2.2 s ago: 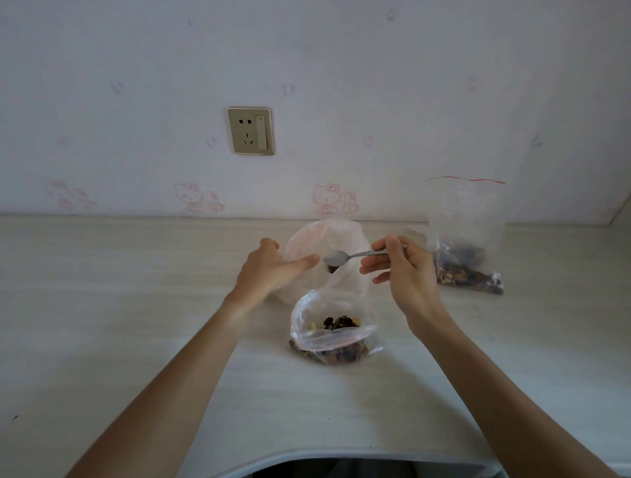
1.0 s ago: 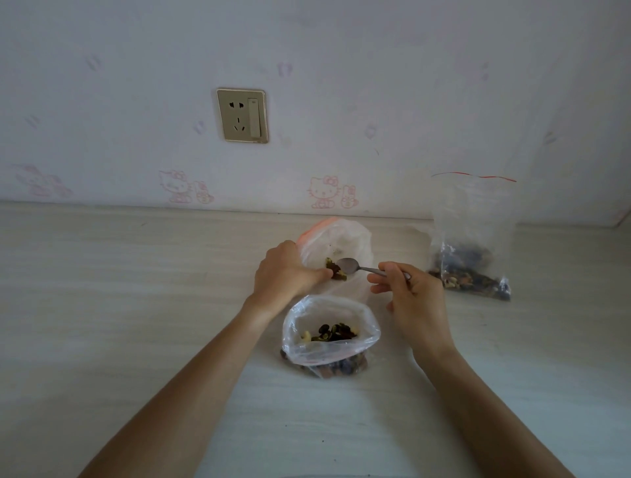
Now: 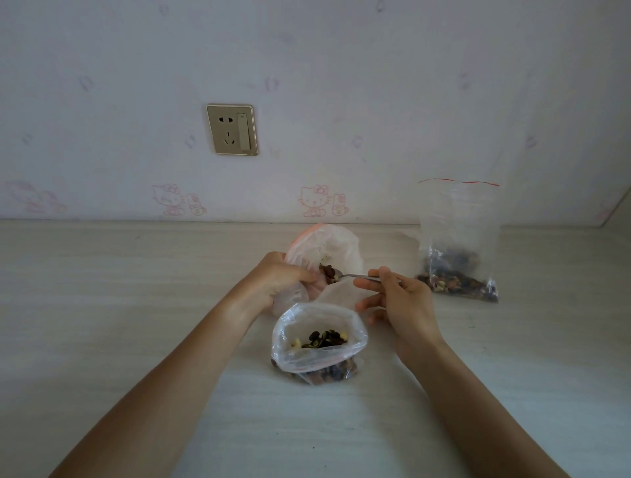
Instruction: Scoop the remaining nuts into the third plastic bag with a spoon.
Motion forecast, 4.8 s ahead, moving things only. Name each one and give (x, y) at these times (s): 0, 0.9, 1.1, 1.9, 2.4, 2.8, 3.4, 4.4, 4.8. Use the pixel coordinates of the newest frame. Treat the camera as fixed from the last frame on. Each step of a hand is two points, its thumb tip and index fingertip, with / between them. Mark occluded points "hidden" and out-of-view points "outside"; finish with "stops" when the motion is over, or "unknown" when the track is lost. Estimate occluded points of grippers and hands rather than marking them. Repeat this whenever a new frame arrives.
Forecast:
metal spoon: (357, 276) (371, 264) (378, 301) (387, 313) (364, 260) (350, 265) (347, 269) (357, 261) (359, 267)
left hand: (317, 283)/(312, 275) (281, 253)/(278, 249) (299, 291)/(293, 307) (296, 306)/(291, 318) (296, 258)/(269, 230) (320, 265)/(292, 259) (302, 257)/(303, 261) (325, 260)/(290, 241) (326, 260)/(308, 256)
right hand: (383, 268)/(366, 277) (419, 252)/(393, 264) (433, 282)/(404, 297) (437, 297)/(406, 307) (399, 248)/(377, 256) (369, 254)/(355, 262) (370, 259)/(353, 266) (380, 247)/(364, 259) (386, 252)/(367, 264)

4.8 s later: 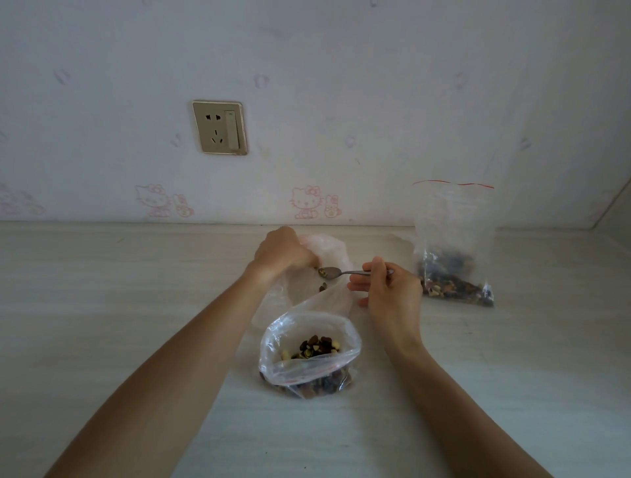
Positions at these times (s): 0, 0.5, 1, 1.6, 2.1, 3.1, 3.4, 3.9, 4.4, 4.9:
metal spoon: (352, 272) (351, 274) (352, 270) (352, 273) (353, 287) (352, 280) (358, 272) (372, 255) (366, 329) (328, 353)
pinkish-white thin plastic bag: (308, 278) (306, 275) (303, 276) (306, 276) (303, 271) (305, 273) (306, 265) (299, 282) stops
left hand: (318, 264)/(300, 259) (316, 262)/(310, 259) (303, 256)/(292, 255) (312, 287)/(281, 282) (295, 273)/(289, 271) (306, 284)/(300, 270) (301, 260)/(291, 249) (279, 248)/(271, 234) (284, 324)/(279, 346) (277, 320)/(282, 342)
right hand: (380, 256)/(361, 268) (376, 259)/(356, 270) (383, 263)/(364, 270) (387, 261)/(365, 270) (380, 270)/(363, 281) (381, 268)/(360, 280) (391, 262)/(369, 271) (418, 241)/(389, 254) (417, 301)/(385, 319) (355, 356)/(344, 349)

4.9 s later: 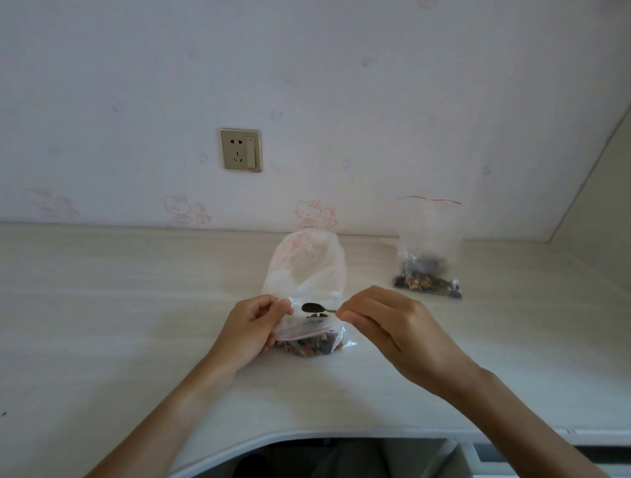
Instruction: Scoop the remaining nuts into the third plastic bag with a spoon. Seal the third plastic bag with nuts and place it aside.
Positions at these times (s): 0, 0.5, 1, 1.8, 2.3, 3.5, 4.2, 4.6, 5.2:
metal spoon: (330, 310) (359, 264) (332, 278) (340, 284) stops
clear zip bag of nuts: (312, 328) (313, 329) (313, 324) (308, 324) (314, 310) (311, 312) (311, 300) (308, 300) (317, 296)
left hand: (288, 300)/(291, 317) (289, 300)/(294, 316) (288, 289)/(290, 318) (267, 312)/(272, 299) (293, 284)/(302, 302) (303, 289)/(295, 286) (280, 256)/(289, 275) (296, 271)/(284, 271) (301, 249)/(289, 256)
right hand: (350, 310)/(341, 311) (395, 255)/(375, 265) (356, 265)/(362, 275) (346, 301)/(342, 301) (353, 287)/(328, 301) (330, 298)/(336, 285) (350, 270)/(333, 279) (329, 279)/(347, 282) (341, 251)/(329, 262)

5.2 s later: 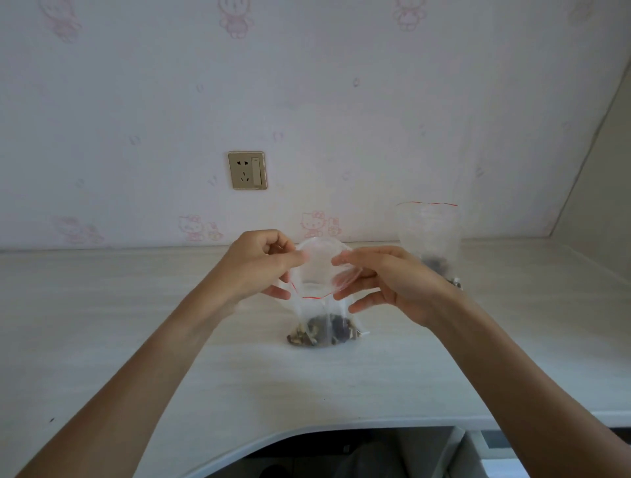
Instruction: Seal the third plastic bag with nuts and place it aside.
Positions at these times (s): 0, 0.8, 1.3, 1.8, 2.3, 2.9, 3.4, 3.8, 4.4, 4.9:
left hand: (306, 257)/(296, 264) (306, 241)/(298, 239) (284, 241)/(289, 223) (328, 242)/(325, 235) (286, 236)/(296, 240) (345, 274)/(337, 250) (334, 281)/(336, 283) (335, 255)/(327, 264) (323, 268)/(294, 265) (309, 250)/(300, 230)
right hand: (342, 257)/(333, 268) (349, 245)/(345, 244) (363, 253)/(357, 252) (353, 251)/(354, 238) (359, 240)/(350, 239) (356, 253)/(341, 246) (345, 272)/(351, 269) (340, 246)/(338, 251) (365, 250)/(354, 252) (377, 238)/(369, 231)

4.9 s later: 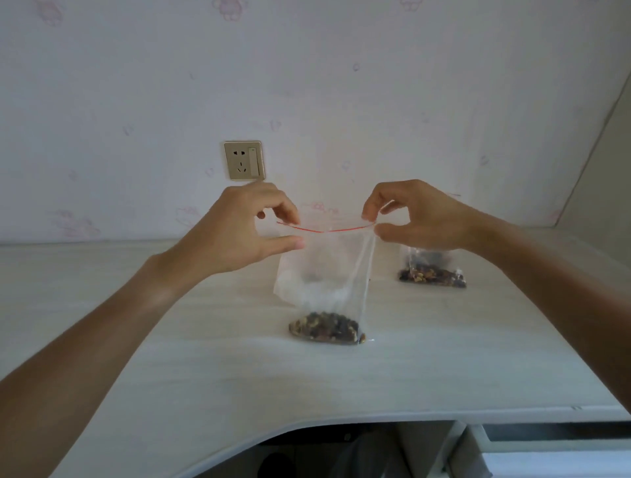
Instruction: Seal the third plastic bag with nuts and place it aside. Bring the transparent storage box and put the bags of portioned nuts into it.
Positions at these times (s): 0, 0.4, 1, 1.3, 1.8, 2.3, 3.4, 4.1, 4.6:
clear zip bag of nuts: (328, 284) (322, 286) (396, 254) (441, 252) stops
left hand: (306, 242)/(297, 222) (309, 312)/(296, 272) (339, 310)/(336, 300) (336, 346)/(336, 336) (326, 353)/(333, 343) outside unknown
right hand: (378, 230)/(369, 222) (355, 291)/(365, 254) (409, 270)/(399, 283) (448, 261)/(447, 274) (477, 278)/(466, 276) (348, 462)/(326, 456) outside unknown

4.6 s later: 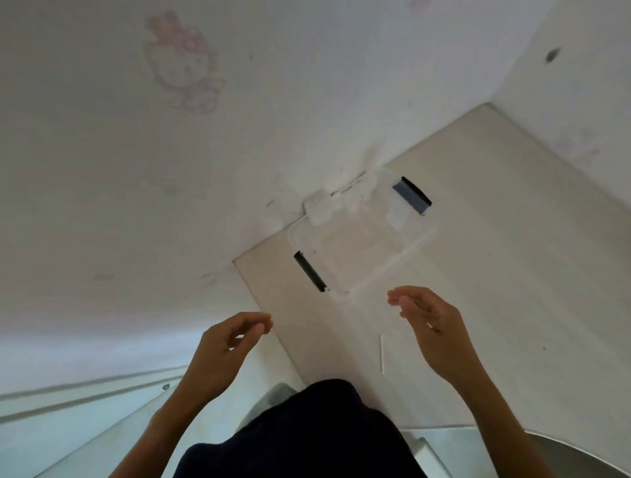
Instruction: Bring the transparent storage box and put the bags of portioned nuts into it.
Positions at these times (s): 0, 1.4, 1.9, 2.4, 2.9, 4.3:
transparent storage box with black latches: (362, 235) (519, 427) outside outside outside outside
left hand: (260, 327)/(270, 321) (470, 322)/(474, 321) outside outside outside outside
right hand: (404, 300)/(393, 295) outside outside outside outside outside

